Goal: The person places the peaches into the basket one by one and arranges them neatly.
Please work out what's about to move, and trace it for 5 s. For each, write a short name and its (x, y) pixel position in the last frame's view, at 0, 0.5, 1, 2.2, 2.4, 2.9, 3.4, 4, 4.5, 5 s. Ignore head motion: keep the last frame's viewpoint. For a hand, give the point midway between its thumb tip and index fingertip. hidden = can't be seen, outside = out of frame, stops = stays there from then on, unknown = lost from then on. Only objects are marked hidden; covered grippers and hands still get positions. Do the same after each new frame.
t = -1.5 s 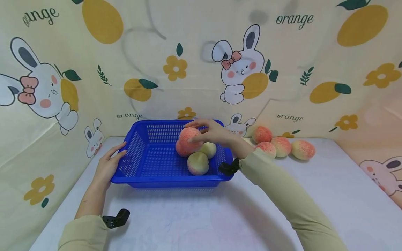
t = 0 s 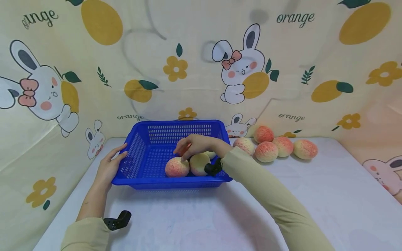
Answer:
pink and yellow peach: (244, 146) (244, 146) (244, 146) (244, 146) (244, 146) (244, 146) (244, 146) (244, 152) (244, 153) (247, 154)
right hand: (182, 157) (193, 143) (210, 127) (231, 127) (233, 127) (236, 131) (239, 133) (238, 141) (238, 147) (241, 148)

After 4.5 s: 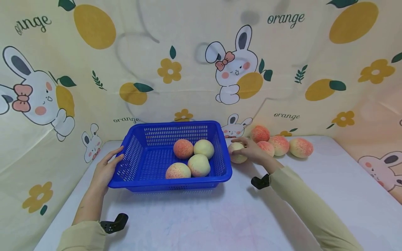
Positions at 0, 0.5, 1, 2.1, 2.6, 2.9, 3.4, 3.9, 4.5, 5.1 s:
pink and yellow peach: (237, 153) (239, 153) (238, 141) (212, 124) (196, 128) (189, 130) (178, 137) (175, 144) (173, 151) (168, 154)
right hand: (235, 147) (237, 147) (239, 135) (214, 118) (197, 121) (189, 124) (179, 132) (174, 140) (170, 149) (170, 151)

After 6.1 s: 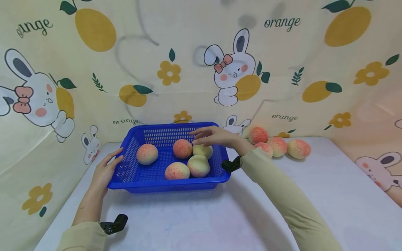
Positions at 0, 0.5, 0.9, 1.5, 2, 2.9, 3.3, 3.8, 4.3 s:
pink and yellow peach: (263, 150) (263, 150) (263, 150) (263, 150) (263, 150) (263, 150) (258, 157) (258, 158) (252, 153)
right hand: (196, 139) (211, 134) (222, 133) (237, 132) (245, 134) (253, 140) (254, 150) (254, 151) (252, 145)

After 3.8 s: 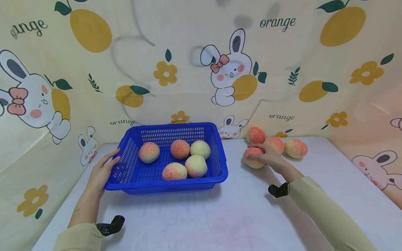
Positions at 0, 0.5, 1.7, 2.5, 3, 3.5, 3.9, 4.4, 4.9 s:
pink and yellow peach: (254, 158) (249, 153) (234, 135) (224, 128) (213, 128) (202, 129) (195, 131) (184, 136) (174, 142)
right hand: (251, 151) (249, 145) (233, 128) (223, 120) (212, 120) (201, 122) (193, 126) (181, 131) (171, 138)

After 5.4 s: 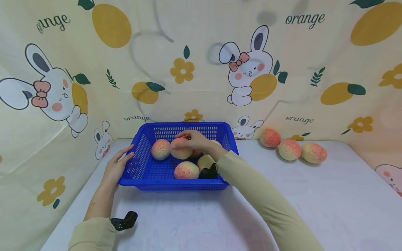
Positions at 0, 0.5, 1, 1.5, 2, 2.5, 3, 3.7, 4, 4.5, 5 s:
pink and yellow peach: (182, 149) (167, 167) stops
right hand: (179, 142) (179, 144) (183, 139) (197, 131) (212, 128) (222, 127) (229, 128) (243, 130) (249, 131) (255, 130) (263, 128)

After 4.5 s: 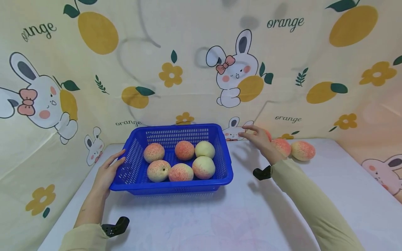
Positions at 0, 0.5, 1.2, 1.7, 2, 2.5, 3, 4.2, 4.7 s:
pink and yellow peach: (266, 135) (256, 133) (253, 136) (248, 140) (246, 141) (247, 138) (244, 130) (231, 123) (221, 123)
right hand: (245, 131) (253, 128) (255, 131) (250, 134) (247, 136) (249, 132) (247, 126) (234, 118) (223, 118)

